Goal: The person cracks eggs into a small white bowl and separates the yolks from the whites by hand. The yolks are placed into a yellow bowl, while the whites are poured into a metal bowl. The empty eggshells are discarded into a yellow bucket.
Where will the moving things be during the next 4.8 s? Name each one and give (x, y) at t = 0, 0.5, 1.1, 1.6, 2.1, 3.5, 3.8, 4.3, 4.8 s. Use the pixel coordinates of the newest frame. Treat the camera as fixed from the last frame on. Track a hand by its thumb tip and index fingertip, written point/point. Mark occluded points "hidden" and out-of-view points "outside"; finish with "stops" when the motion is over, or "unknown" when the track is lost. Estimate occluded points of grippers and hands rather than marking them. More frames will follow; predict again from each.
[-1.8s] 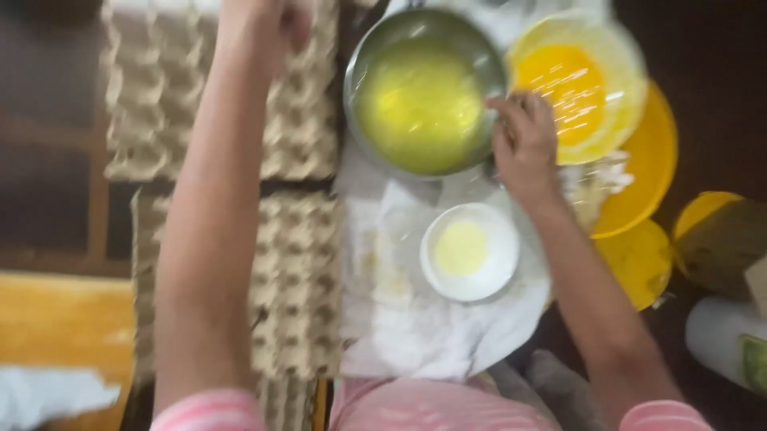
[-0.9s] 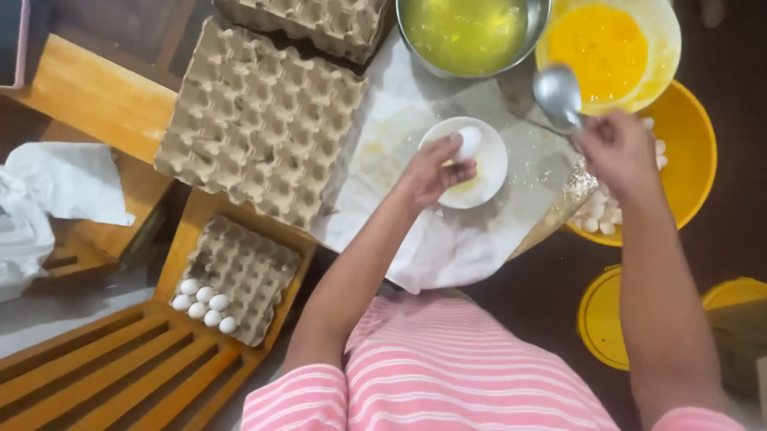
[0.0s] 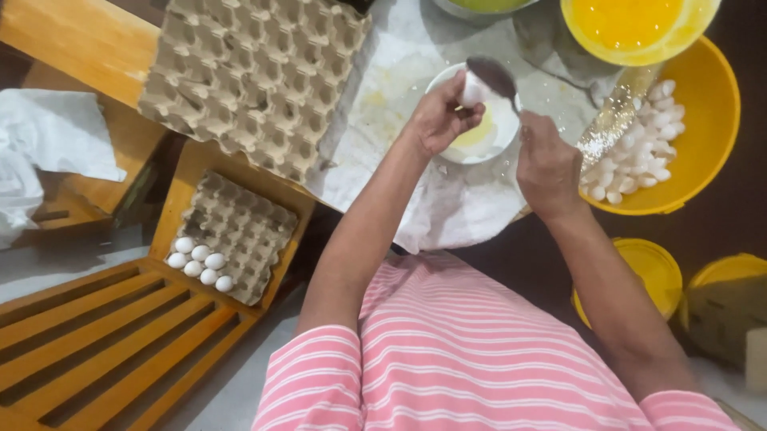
metal spoon: (508, 96) (547, 89) (534, 79) stops
white egg: (475, 89) (480, 90) (491, 123) (478, 107) (478, 107) (473, 97) (473, 100) (470, 88) hidden
egg yolk: hidden hidden hidden hidden hidden (473, 98) (473, 100) (475, 114) (482, 111)
left hand: (461, 75)/(476, 82) (467, 72)/(491, 85) (499, 113)/(496, 111) (471, 94)/(489, 98) (470, 94)/(487, 94) (461, 91)/(483, 85) (462, 89)/(481, 82) (477, 88)/(477, 81) (442, 113)/(440, 85)
right hand: (532, 137)/(522, 118) (553, 127)/(553, 113) (490, 132)/(492, 107) (474, 112)/(472, 95) (475, 109)/(470, 92) (559, 102)/(571, 76) (620, 103)/(629, 58) (477, 130)/(467, 102) (483, 129)/(473, 99)

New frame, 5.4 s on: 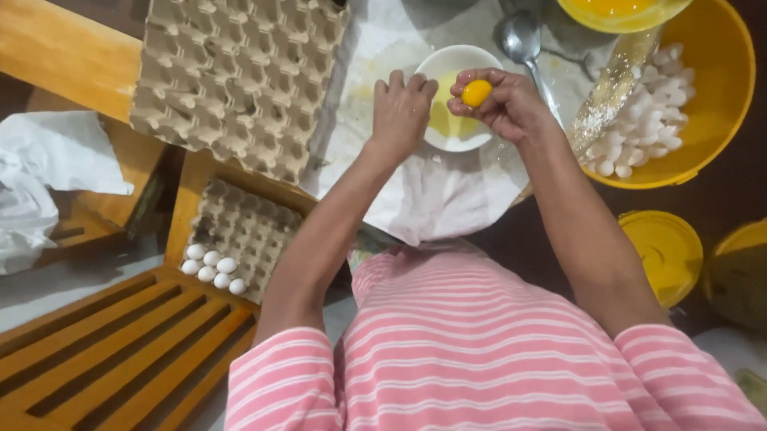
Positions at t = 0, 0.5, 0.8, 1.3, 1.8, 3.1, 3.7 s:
egg yolk: (476, 92) (475, 92) (474, 97) (463, 106) (458, 85) (455, 88) (480, 85)
left hand: (420, 101)/(430, 86) (423, 104)/(436, 85) (426, 97)/(434, 65) (642, 54)/(644, 4) (451, 57)/(466, 66) (456, 59)/(469, 67) (453, 46)/(462, 51)
right hand: (480, 116)/(467, 88) (483, 111)/(463, 82) (478, 114)/(462, 83) (464, 116)/(453, 90) (460, 90)/(452, 70) (495, 79)/(462, 53) (488, 99)/(469, 68)

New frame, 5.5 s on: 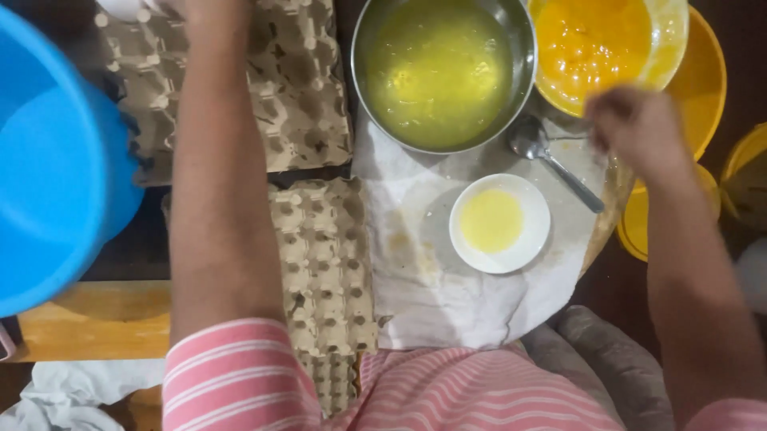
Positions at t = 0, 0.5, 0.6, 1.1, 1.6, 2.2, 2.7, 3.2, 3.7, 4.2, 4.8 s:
small white bowl: (500, 223) (500, 223) (500, 223) (500, 223) (500, 223) (500, 223) (507, 218) (535, 160) hidden hidden (521, 227)
metal spoon: (546, 157) (545, 151) (544, 152) (574, 159) (556, 219) (603, 182) (583, 198) stops
white egg: hidden hidden hidden hidden (490, 188) (493, 191) (471, 212) (430, 211) (441, 200) (451, 201) (509, 210)
right hand: (611, 109)/(592, 95) (560, 164)/(567, 161) (561, 165)/(566, 160) (582, 178)/(583, 171) (574, 220)/(570, 206) (603, 182)/(597, 173) (528, 204)/(524, 183) (572, 149)/(566, 111) unknown

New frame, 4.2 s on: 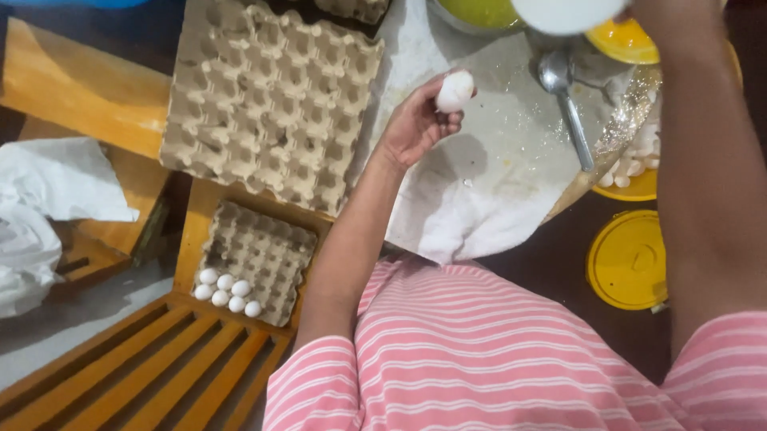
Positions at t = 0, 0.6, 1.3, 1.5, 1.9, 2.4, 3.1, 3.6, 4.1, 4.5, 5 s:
white egg: (455, 91) (503, 129) (517, 128) (510, 135) (502, 128) (501, 130) (503, 123) (503, 111) (490, 119) (496, 116) (504, 113)
left hand: (440, 87)/(460, 74) (492, 122)/(507, 114) (510, 126)/(520, 112) (498, 124)/(516, 114) (490, 121)/(506, 110) (492, 123)/(504, 113) (501, 125)/(504, 106) (502, 114)/(501, 92) (496, 123)/(492, 104) (474, 140)/(494, 116) (510, 122)/(495, 105)

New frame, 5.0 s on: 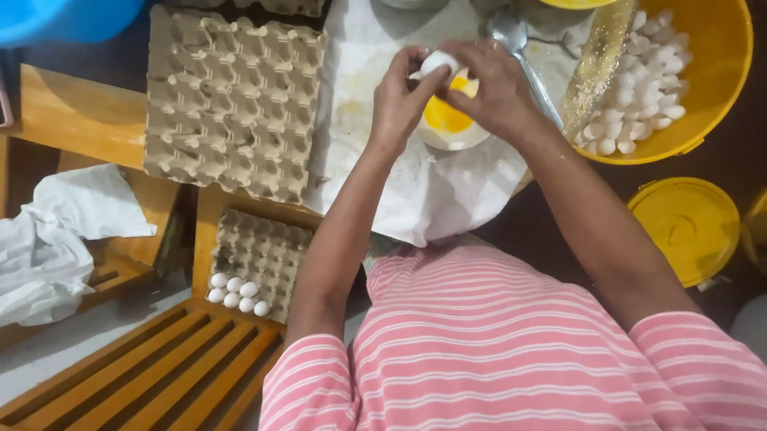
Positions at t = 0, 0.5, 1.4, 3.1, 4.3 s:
small white bowl: (453, 102) (451, 98) (457, 104) hidden outside
white egg: (439, 67) (466, 87) hidden hidden hidden
left hand: (443, 74)/(430, 61) (402, 96)/(404, 86) (411, 105)/(406, 94) (395, 69)/(403, 61) outside
right hand: (443, 95)/(442, 52) (465, 108)/(464, 75) (520, 99)/(526, 82) unknown

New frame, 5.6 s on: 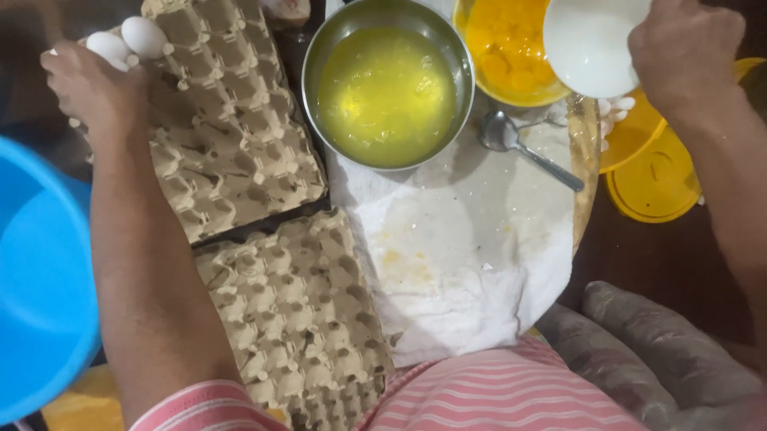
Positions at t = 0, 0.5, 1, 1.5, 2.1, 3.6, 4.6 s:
small white bowl: (599, 38) (516, 156) (482, 201) stops
white egg: hidden (212, 89) (406, 236) (430, 245) (473, 201) (485, 183) (491, 196)
left hand: (148, 64)/(77, 53) (195, 89)/(162, 98) (407, 233)/(393, 218) (438, 250)/(416, 229) (470, 203)/(459, 189) (473, 182)/(485, 172) (490, 199)/(479, 178)
right hand: (661, 19)/(666, 26) (557, 138)/(556, 126) (613, 133)/(553, 174) (555, 286)/(537, 232) (523, 145)/(529, 133) (558, 162)/(563, 159) (499, 201)/(481, 190)

